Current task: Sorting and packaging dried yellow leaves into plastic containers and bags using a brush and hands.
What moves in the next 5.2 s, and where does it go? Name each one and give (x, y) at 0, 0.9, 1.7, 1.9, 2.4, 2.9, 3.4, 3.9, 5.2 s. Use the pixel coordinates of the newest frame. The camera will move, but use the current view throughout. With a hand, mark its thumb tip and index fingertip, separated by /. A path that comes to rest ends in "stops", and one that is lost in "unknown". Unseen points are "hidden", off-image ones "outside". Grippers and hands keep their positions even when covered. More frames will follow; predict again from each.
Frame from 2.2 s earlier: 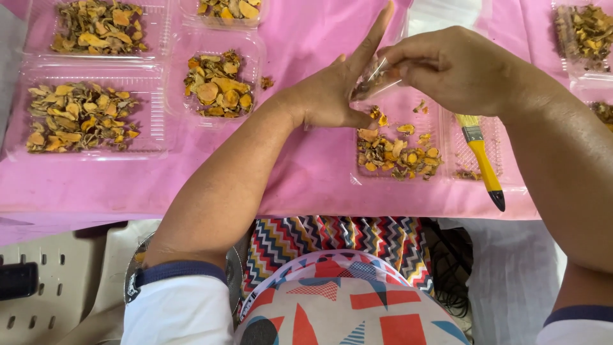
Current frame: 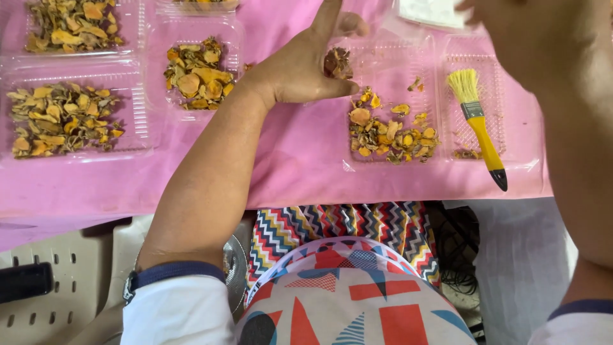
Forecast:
small clear plastic bag: (347, 58) (345, 62) (345, 62) (350, 63) (370, 56) (371, 76) (375, 78) (363, 69) (339, 30)
bunch of dried yellow slices: (364, 123) (376, 115) (445, 54) (410, 51) (401, 34) (406, 71) (408, 70) (363, 72) (339, 31)
left hand: (357, 90)/outside (365, 100)/outside (353, 103)/outside (354, 107)/outside (361, 109)/outside (365, 103)/outside (365, 119)/outside (371, 100)/outside (354, 58)/outside
right hand: outside/(469, 13) (385, 127)/(371, 122) (454, 69)/(448, 42) (421, 63)/(404, 45) (408, 38)/(401, 21) (413, 66)/(398, 56) (417, 58)/(416, 52) (396, 76)/(381, 54) unknown

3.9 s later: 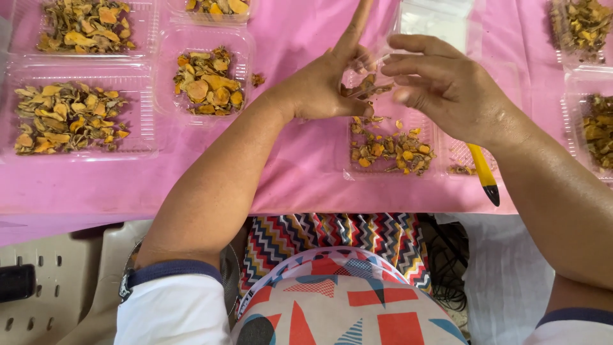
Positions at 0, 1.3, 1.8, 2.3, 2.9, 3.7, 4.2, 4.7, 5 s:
small clear plastic bag: (366, 86) (344, 49) (354, 55) (352, 57) (352, 51) (358, 54) (365, 56) (355, 52) (351, 53)
bunch of dried yellow slices: (367, 89) (344, 50) (354, 58) (352, 58) (354, 53) hidden hidden hidden hidden
bunch of dried yellow slices: hidden (404, 148) (404, 148) (404, 148) (394, 140) (432, 14) (411, 22) (364, 48) (361, 47)
left hand: (372, 116)/outside (357, 75)/outside (361, 32)/outside (334, 30)/(340, 38) (337, 26)/(343, 32) (348, 39)/(352, 41) (350, 39)/(354, 48) (338, 31)/(341, 36) (344, 24)/(343, 32)

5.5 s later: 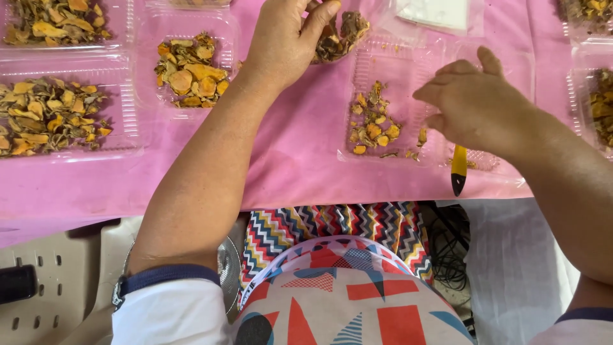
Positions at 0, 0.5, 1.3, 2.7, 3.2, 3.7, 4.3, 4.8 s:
bunch of dried yellow slices: (372, 120) (372, 120) (372, 120) (384, 107) (380, 111) (385, 103) outside outside
left hand: (335, 2)/(332, 11) (332, 2)/(327, 11) (335, 1)/(325, 16) (340, 12)/(337, 18) (332, 12)/(333, 14) (333, 22)/(337, 20) (331, 28)/(338, 28) (330, 25)/(338, 27)
right hand: (426, 122)/(414, 95) (402, 133)/(398, 117) (381, 133)/(366, 126) (393, 128)/(364, 84) (380, 110)/(362, 101) (384, 105)/(368, 94) outside (396, 5)/outside

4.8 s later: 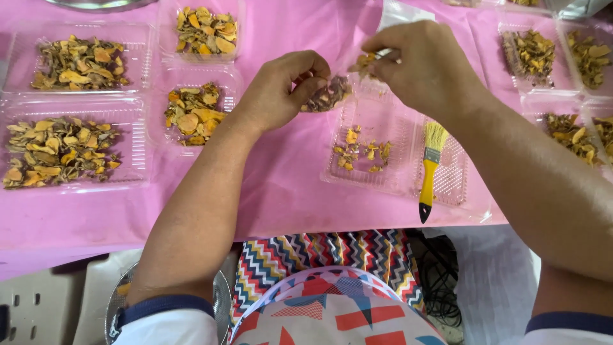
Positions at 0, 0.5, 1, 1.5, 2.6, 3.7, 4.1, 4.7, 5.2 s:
bunch of dried yellow slices: (366, 64) (338, 85) hidden hidden hidden hidden hidden hidden hidden
bunch of dried yellow bits: (362, 151) (362, 151) (350, 156) (369, 151) (356, 150) (345, 81) hidden hidden hidden
right hand: (370, 67)/(362, 53) (403, 94)/(398, 87) (363, 160)/(343, 150) (391, 177)/(371, 140) (365, 153)/(351, 157) (386, 57)/(370, 50) (360, 136)/(355, 113) (358, 182)/(347, 171) (357, 170)/(345, 143)

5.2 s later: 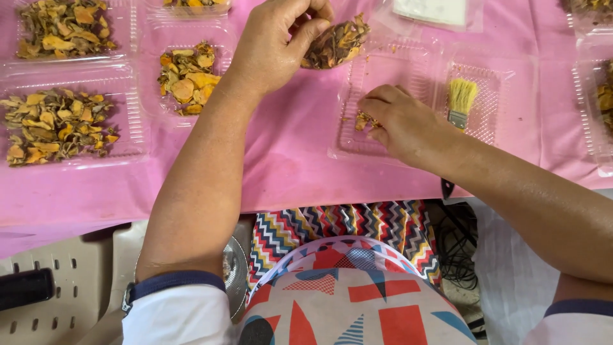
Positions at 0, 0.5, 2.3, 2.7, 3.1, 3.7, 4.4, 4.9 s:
small clear plastic bag: (338, 42) (335, 42) (333, 39) (336, 39) (335, 38) (321, 25) outside (401, 76)
left hand: (322, 24)/(324, 25) (325, 23)/(323, 28) (316, 20)/(320, 26) (322, 22)/(325, 20) (318, 22)/(323, 22) outside/(307, 2) outside (334, 47)/outside
right hand: (370, 135)/(358, 104) (384, 132)/(357, 127) outside (370, 128)/(360, 111) (417, 110)/(376, 117) (428, 13)/outside outside unknown

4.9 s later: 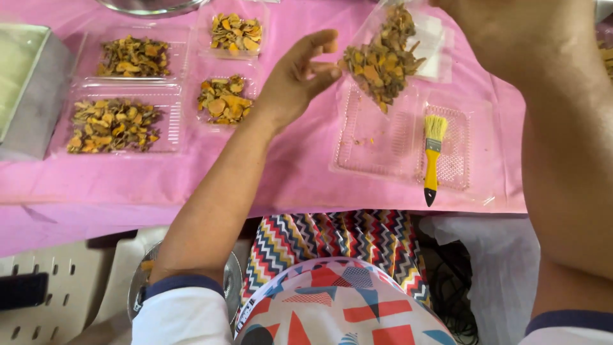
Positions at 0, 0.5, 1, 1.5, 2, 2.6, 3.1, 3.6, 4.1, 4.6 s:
small clear plastic bag: (382, 89) (426, 147) (409, 208) (330, 254) (211, 275) (189, 296) (192, 295) (207, 302) hidden hidden
yellow paintbrush: (432, 158) (432, 158) (432, 158) (432, 158) (432, 158) (432, 158) (432, 158) (432, 158) (430, 154) (437, 142)
left hand: (338, 74)/(337, 38) (371, 170)/(375, 157) (354, 222)/(353, 216) (325, 245)/(334, 236) (209, 270)/(207, 270) (164, 295)/(162, 289) (163, 303)/(165, 286) (195, 273)/(204, 250) (348, 234)/(378, 214) (361, 233)/(337, 227)

